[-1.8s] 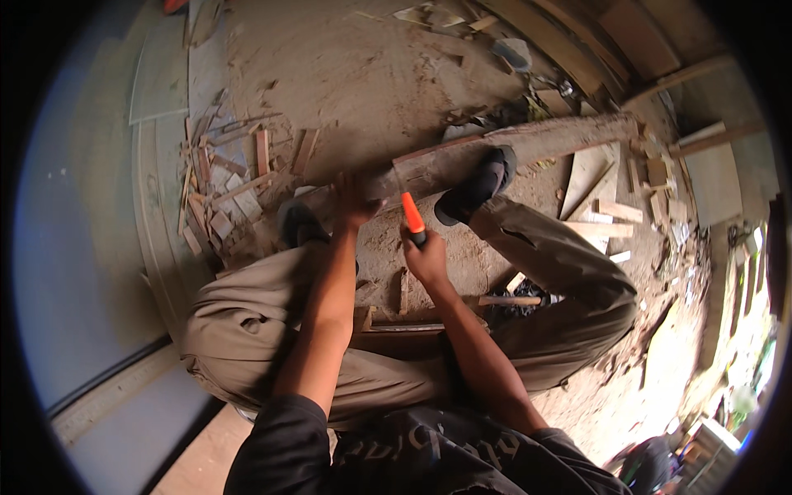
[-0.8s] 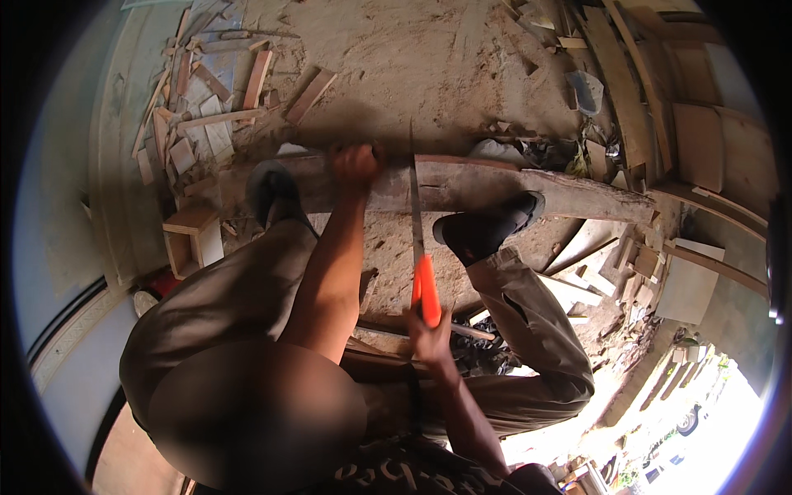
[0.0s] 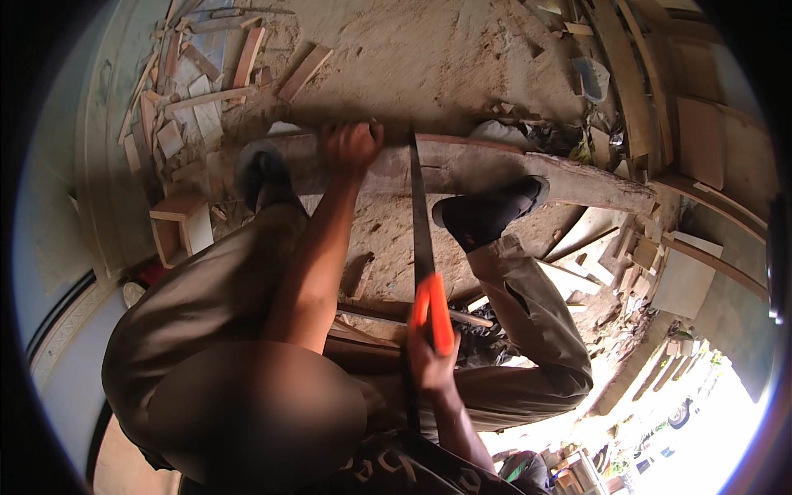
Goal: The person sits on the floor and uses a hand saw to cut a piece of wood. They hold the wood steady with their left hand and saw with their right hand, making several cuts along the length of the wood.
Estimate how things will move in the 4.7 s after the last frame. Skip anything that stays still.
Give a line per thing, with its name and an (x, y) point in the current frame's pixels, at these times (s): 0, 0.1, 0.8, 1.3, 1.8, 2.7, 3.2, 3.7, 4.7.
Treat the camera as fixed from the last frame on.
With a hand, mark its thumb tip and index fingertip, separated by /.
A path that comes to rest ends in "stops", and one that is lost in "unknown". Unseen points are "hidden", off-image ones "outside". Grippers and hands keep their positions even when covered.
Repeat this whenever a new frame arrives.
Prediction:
hand saw with orange handle: (427, 266) (420, 207) (412, 216) (431, 201) (477, 295) (449, 293) (442, 278) (426, 257) (418, 242)
long weathered wooden plank: (445, 166) (444, 164) (445, 167) (463, 158) (472, 155) (453, 158) stops
left hand: (375, 127)/(362, 122) (374, 128)/(359, 118) (373, 121)/(359, 117) (374, 120)/(363, 103) (406, 180)/(405, 152) (533, 120)/(505, 73) (442, 147)/(436, 125) (339, 154)/(333, 134) (363, 179)/(360, 158)
right hand: (411, 322)/(417, 301) (403, 267)/(408, 276) (389, 266)/(398, 283) (410, 267)/(413, 282) (449, 331)/(444, 338) (427, 330)/(432, 326) (431, 327)/(432, 324) (419, 302)/(419, 300) (404, 293)/(407, 299)

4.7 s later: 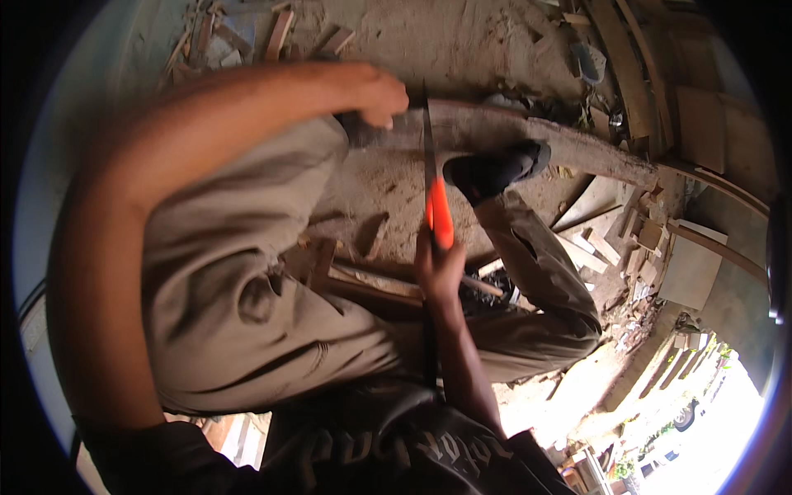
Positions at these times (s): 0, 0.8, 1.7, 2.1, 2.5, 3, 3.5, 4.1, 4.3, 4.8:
hand saw with orange handle: (434, 186) (434, 144) (440, 179) (448, 156) (443, 151) (438, 181) (444, 226) (441, 208) (438, 205) (446, 157)
left hand: (386, 129)/(383, 114) (388, 100)/(382, 85) (382, 107)/(378, 91) (394, 124)/(392, 108) (403, 118)/(400, 104) (373, 117)/(371, 103) (376, 105)/(372, 91) (391, 104)/(402, 81) (394, 117)/(399, 76) (408, 93)/(401, 92)
right hand: (421, 232)/(423, 240) (440, 189)/(427, 172) (425, 227)/(428, 239) (437, 202)/(437, 217) (426, 191)/(426, 210) (423, 238)/(425, 243) (430, 278)/(432, 278) (425, 258)/(426, 271) (422, 260)/(422, 254) (439, 198)/(439, 217)

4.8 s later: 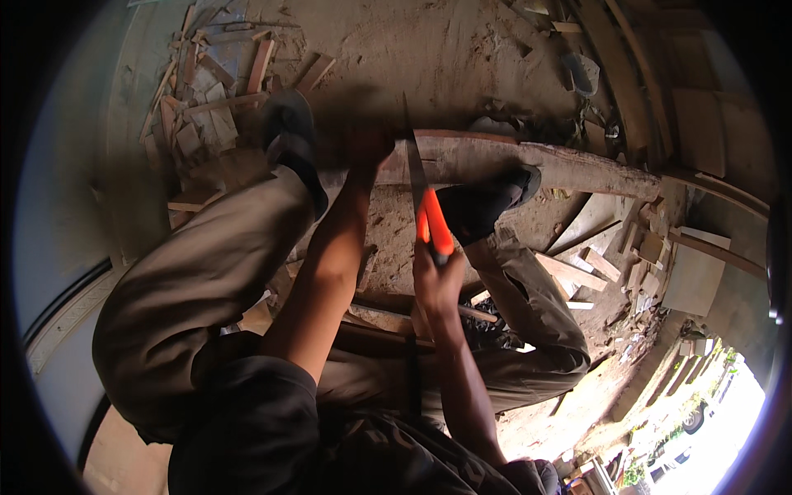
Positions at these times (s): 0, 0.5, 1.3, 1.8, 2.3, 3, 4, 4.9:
hand saw with orange handle: (424, 196) (418, 182) (415, 173) (412, 209) (430, 168) (426, 177) (500, 235) (457, 235)
long weathered wooden plank: (448, 158) (445, 158) (449, 159) (455, 148) (469, 158) (471, 163) (478, 157) (447, 153)
left hand: (391, 123)/(384, 121) (392, 124)/(386, 126) (390, 131)/(390, 126) (380, 145)/(376, 115) (394, 157)/(396, 119) (396, 158)/(400, 123) (407, 167)/(424, 147) (393, 130)/(378, 98)
right hand: (418, 239)/(419, 258) (407, 241)/(408, 251) (401, 217)/(403, 228) (399, 251)/(404, 260) (414, 215)/(419, 227) (415, 211)/(414, 219) (477, 268)/(470, 280) (447, 285)/(445, 296)

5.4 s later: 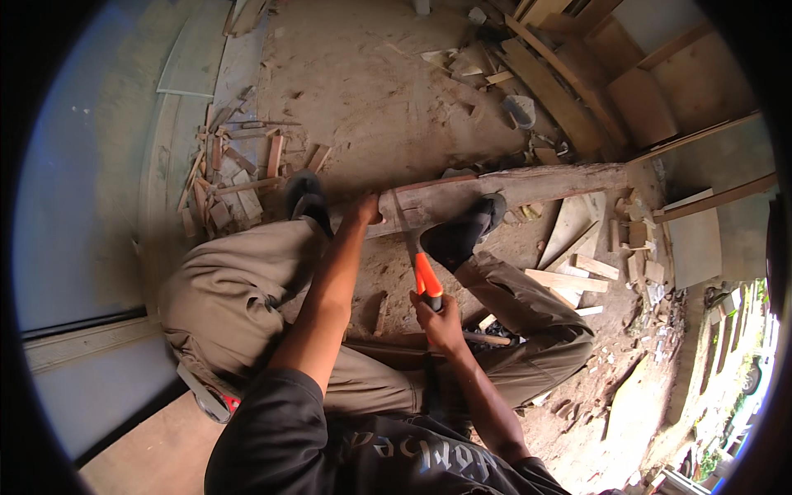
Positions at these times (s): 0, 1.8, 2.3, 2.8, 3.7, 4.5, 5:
hand saw with orange handle: (418, 255) (442, 280) (430, 260) (455, 234) (479, 228) (483, 216) (455, 228)
left hand: (385, 220)/(381, 190) (385, 199)/(374, 189) (384, 186)/(376, 165) (397, 130)/(389, 121) (434, 104)/(419, 88) (463, 122)/(440, 79) (375, 101)/(375, 117)
right hand: (412, 297)/(418, 310) (434, 323)/(441, 336) (445, 312)/(451, 324) (513, 310)/(498, 316) (528, 301)/(511, 313) (520, 287)/(511, 303) (510, 286)/(495, 298)

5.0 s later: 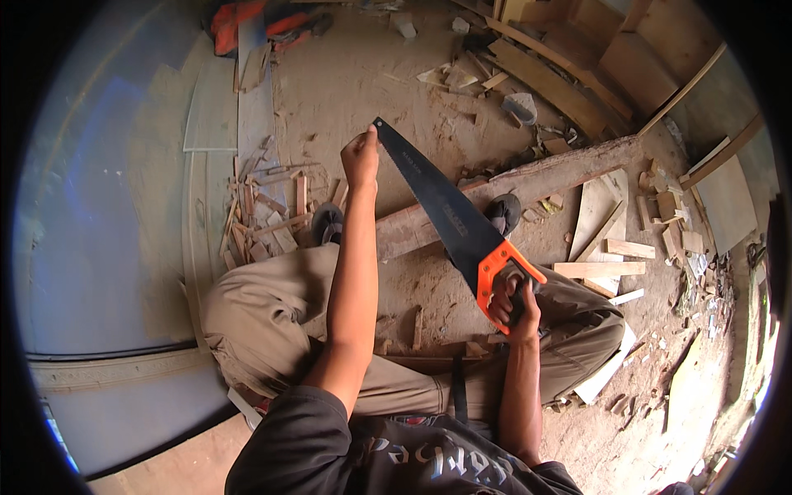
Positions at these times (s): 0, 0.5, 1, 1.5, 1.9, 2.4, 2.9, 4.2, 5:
hand saw with orange handle: (460, 230) (445, 264) (437, 270) (439, 276) (438, 279) (433, 274) (424, 242) (436, 277) (439, 285)
long weathered wooden plank: (473, 200) (454, 214) stops
left hand: (369, 130)/(374, 144) (403, 227)/(385, 207) (410, 237)/(392, 213) (411, 238)/(395, 218) (411, 239)/(394, 222) (411, 237)/(392, 217) (411, 240)/(394, 224) (409, 239)/(394, 217) (413, 235)/(394, 215)
right hand: (525, 278)/(512, 292) (449, 301)/(455, 308) (440, 308)/(449, 315) (442, 319)/(449, 324) (441, 323)/(448, 324) (437, 313)/(444, 319) (428, 277)/(437, 293) (440, 304)/(446, 316) (441, 318)/(446, 332)

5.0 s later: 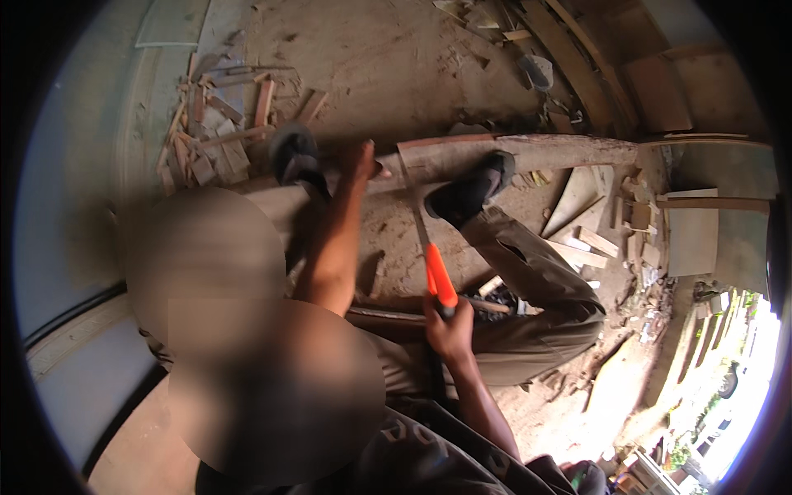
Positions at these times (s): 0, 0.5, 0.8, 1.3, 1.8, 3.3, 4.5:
hand saw with orange handle: (428, 245) (420, 231) (408, 206) (420, 244) (422, 246) (438, 251) (413, 214)
left hand: (388, 169)/(371, 142) (378, 167)/(366, 138) (381, 171)/(370, 144) (375, 173)/(363, 147) (380, 174)/(367, 145) (389, 156)/(371, 140) (374, 146)/(363, 151)
right hand: (425, 284)/(428, 300) (414, 265)/(416, 278) (408, 263)/(411, 268) (411, 287)/(411, 286) (415, 285)/(417, 292) (437, 297)/(439, 312) (411, 269)/(414, 276)

